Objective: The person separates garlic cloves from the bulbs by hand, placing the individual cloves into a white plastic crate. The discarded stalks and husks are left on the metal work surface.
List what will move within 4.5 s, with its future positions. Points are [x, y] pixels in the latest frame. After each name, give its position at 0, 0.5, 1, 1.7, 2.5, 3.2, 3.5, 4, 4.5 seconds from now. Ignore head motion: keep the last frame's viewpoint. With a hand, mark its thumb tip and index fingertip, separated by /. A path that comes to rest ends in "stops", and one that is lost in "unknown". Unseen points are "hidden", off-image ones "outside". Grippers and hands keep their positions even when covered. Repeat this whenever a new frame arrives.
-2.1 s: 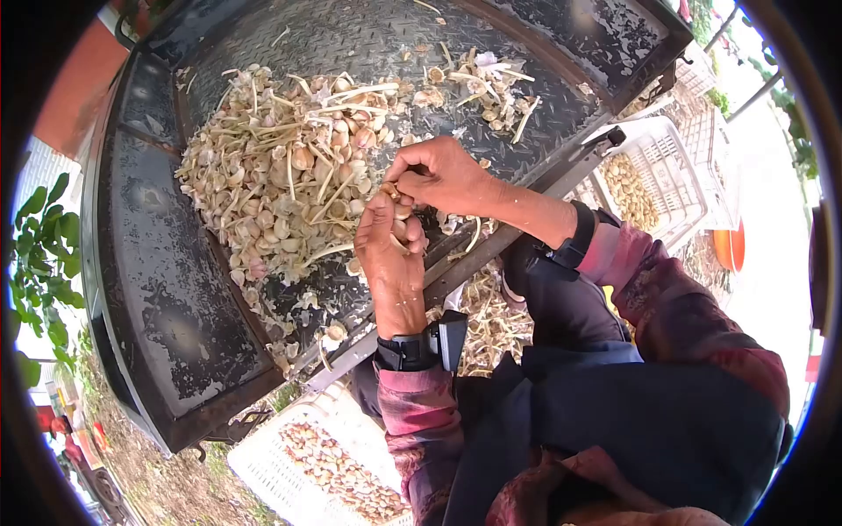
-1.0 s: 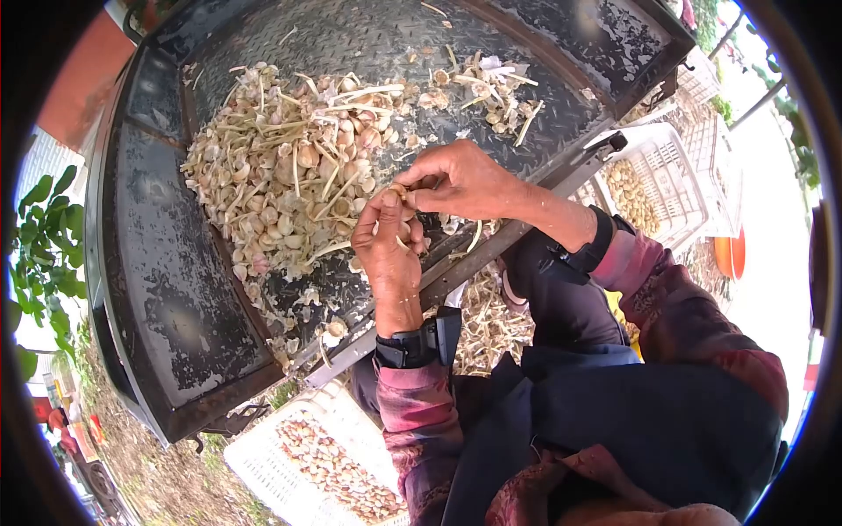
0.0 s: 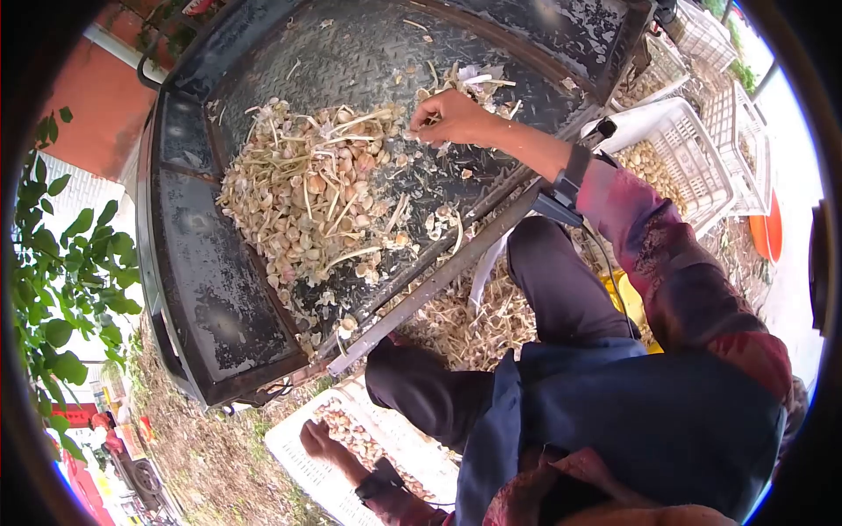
handful of garlic cloves: hidden hidden hidden [379, 217] hidden hidden hidden [358, 233] hidden
left hand: [309, 424]/[308, 421] [434, 208]/[432, 199] [373, 202]/[384, 200] [362, 202]/[379, 191] [359, 196]/[370, 187] [360, 198]/[368, 190] [358, 204]/[362, 200] [335, 222]/[353, 216] [318, 400]/[384, 394]
right hand: [416, 136]/[415, 130] [448, 208]/[445, 201] [441, 144]/[434, 138] [376, 164]/[374, 159] [387, 196]/[370, 194] [372, 197]/[376, 194] [365, 197]/[374, 201] [372, 159]/[375, 167] [382, 146]/[382, 139]

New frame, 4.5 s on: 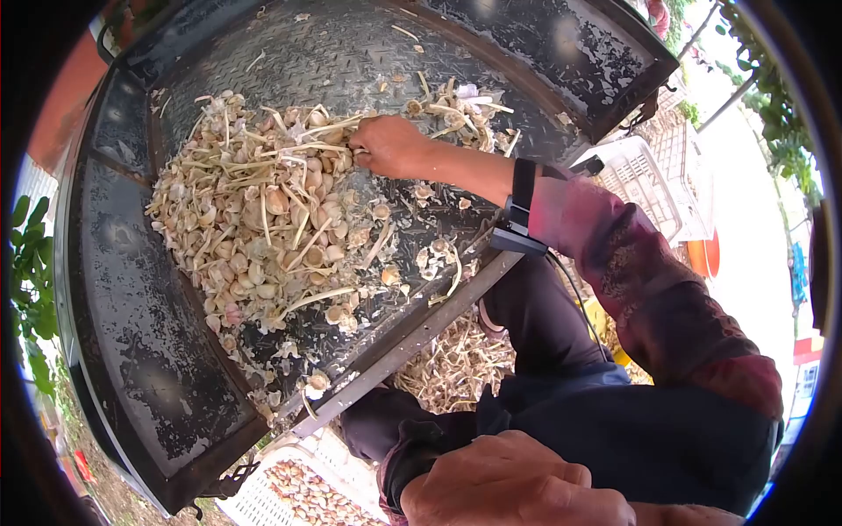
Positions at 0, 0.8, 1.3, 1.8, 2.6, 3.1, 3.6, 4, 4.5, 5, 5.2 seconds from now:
handful of garlic cloves: hidden hidden [388, 243] [373, 252] [378, 259] [394, 263] hidden hidden hidden [404, 260] [408, 260]
white garlic clove: hidden [363, 180] [384, 187] hidden hidden hidden hidden hidden hidden hidden hidden
garlic clove with stalk: hidden hidden hidden hidden hidden [394, 123] [409, 204] [428, 186] [625, 485] [574, 419] [419, 228]
dry garlic stalk: hidden hidden hidden hidden [343, 123] [387, 81] [393, 111] stops
left hand: outside/[600, 513] [536, 521]/[579, 471] [359, 219]/[380, 209] [343, 224]/[364, 222] [360, 221]/[370, 206] [377, 219]/[387, 208] [389, 211]/[388, 202] [397, 208]/[392, 192] [403, 214]/[409, 206] [377, 223]/[405, 206] [360, 227]/[396, 202]
right hand: [364, 161]/[363, 152] [367, 184]/[357, 176] [389, 164]/[371, 158] [365, 142]/[353, 139] [379, 119]/[374, 113] [399, 122]/[403, 129] [414, 202]/[402, 211] [447, 181]/[427, 191] [662, 473]/outside [600, 399]/[525, 414] [423, 223]/[404, 221]

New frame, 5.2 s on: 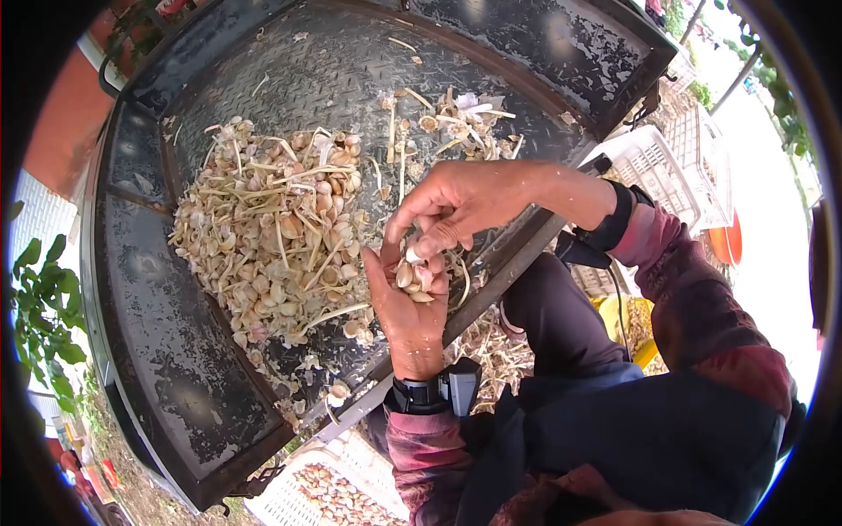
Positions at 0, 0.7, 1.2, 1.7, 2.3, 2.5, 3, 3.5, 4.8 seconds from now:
handful of garlic cloves: [413, 277] [394, 278] [390, 275] [373, 275] [388, 280] [385, 277] [392, 270] [386, 267] [378, 275]
left hand: [366, 249]/[399, 223] [363, 250]/[381, 255] [363, 241]/[372, 230] [351, 253]/[360, 240] [365, 249]/[370, 239] [364, 247]/[372, 238] [362, 245]/[369, 224] [365, 244]/[373, 224] [351, 246]/[356, 233]
right hand: [418, 249]/[403, 245] [367, 157]/[370, 153] [380, 237]/[359, 233] [345, 151]/[330, 145] [364, 134]/[351, 127] [362, 142]/[349, 133] [372, 234]/[371, 231] [356, 151]/[342, 145] [344, 193]/[353, 174]

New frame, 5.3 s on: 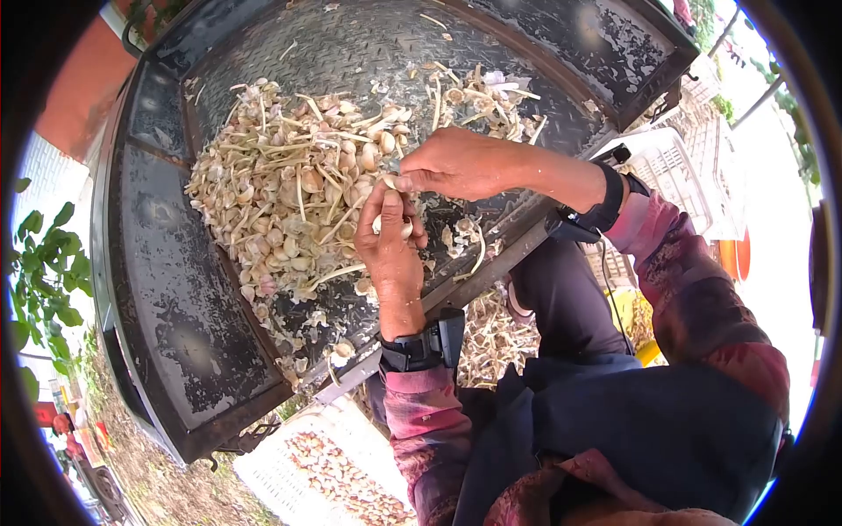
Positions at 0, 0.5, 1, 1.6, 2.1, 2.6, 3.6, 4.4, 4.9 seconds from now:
handful of garlic cloves: [399, 227] [401, 231] [412, 231] [392, 235] [388, 233] [395, 232] [376, 237] [396, 239] [501, 354]
garlic piece with stalk: hidden hidden hidden hidden hidden hidden [385, 197] [404, 202] [511, 350]
left hand: [390, 192]/[390, 180] [384, 199]/[389, 180] [426, 200]/[426, 185] [367, 208]/[372, 190] [359, 206]/[371, 198] [376, 197]/[381, 193] [386, 203]/[374, 193] [399, 202]/[401, 195] [484, 364]/[516, 328]
right hand: [411, 188]/[419, 181] [391, 164]/[395, 188] [381, 158]/[366, 152] [386, 159]/[377, 153] [386, 139]/[373, 138] [413, 155]/[402, 149] [394, 184]/[389, 177] [415, 186]/[418, 198] [456, 222]/[450, 237]

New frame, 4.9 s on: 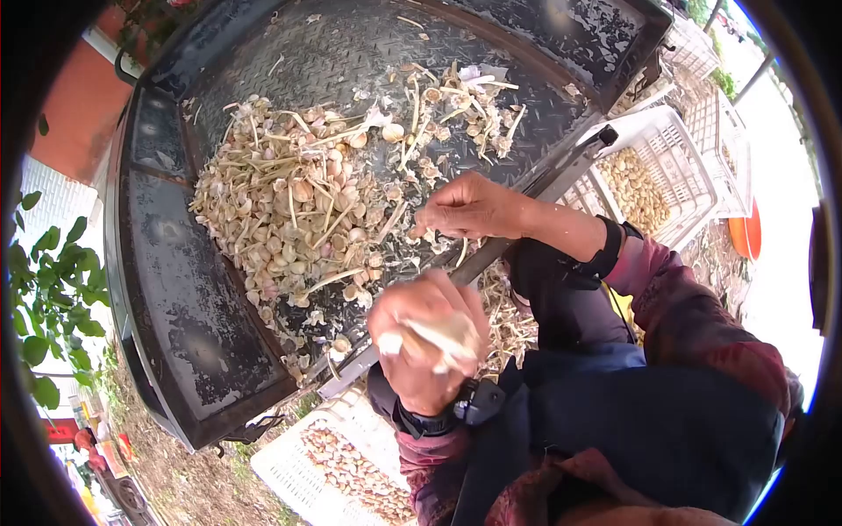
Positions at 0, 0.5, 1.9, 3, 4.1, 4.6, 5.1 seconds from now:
handful of garlic cloves: [424, 342] hidden hidden hidden hidden [343, 348] [314, 420]
garlic piece with stalk: [434, 338] hidden [381, 314] [336, 303] hidden hidden hidden
left hand: [404, 350]/[442, 317] outside [391, 330]/[363, 297] [329, 327]/[328, 306] outside [325, 346]/[321, 321] [306, 429]/[318, 391]
right hand: [424, 220]/[423, 234] [399, 223]/[392, 222] [384, 308]/[390, 312] [330, 295]/[338, 303] [332, 275]/[329, 265] [337, 314]/[347, 318] [292, 302]/[302, 304]

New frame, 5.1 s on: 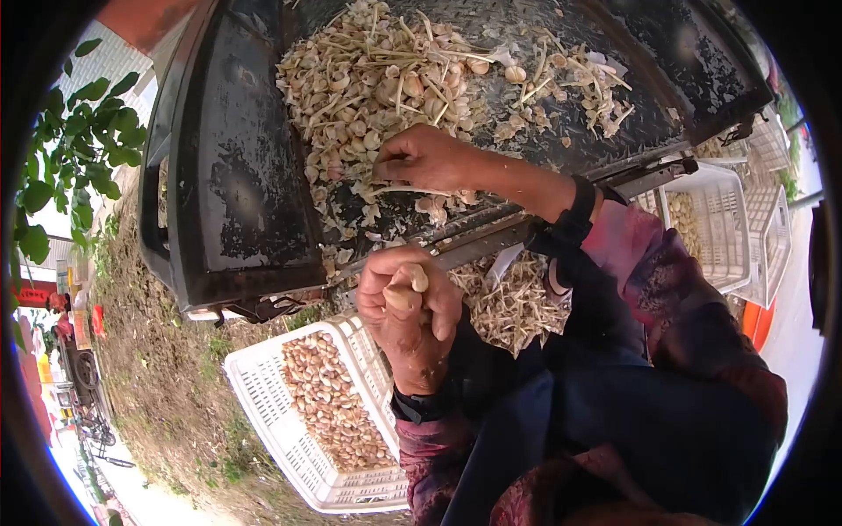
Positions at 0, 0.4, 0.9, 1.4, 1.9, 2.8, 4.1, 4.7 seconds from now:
handful of garlic cloves: [404, 291] hidden hidden hidden [554, 505] [471, 236] [464, 238] [443, 246]
plump white garlic clove: hidden hidden [388, 234] [377, 233] [384, 211] [478, 231] hidden hidden
left hand: [394, 298]/[419, 257] outside/[573, 515] outside outside [541, 507]/[591, 490] [468, 235]/[474, 220] [431, 225]/[451, 214] [415, 220]/[430, 200]
right hand: [378, 177]/[384, 186] [385, 166]/[371, 158] [388, 148]/[374, 163] [380, 243]/[383, 226] [386, 195]/[389, 223] [460, 162]/[474, 178] [443, 188]/[442, 184] [444, 172]/[437, 179]

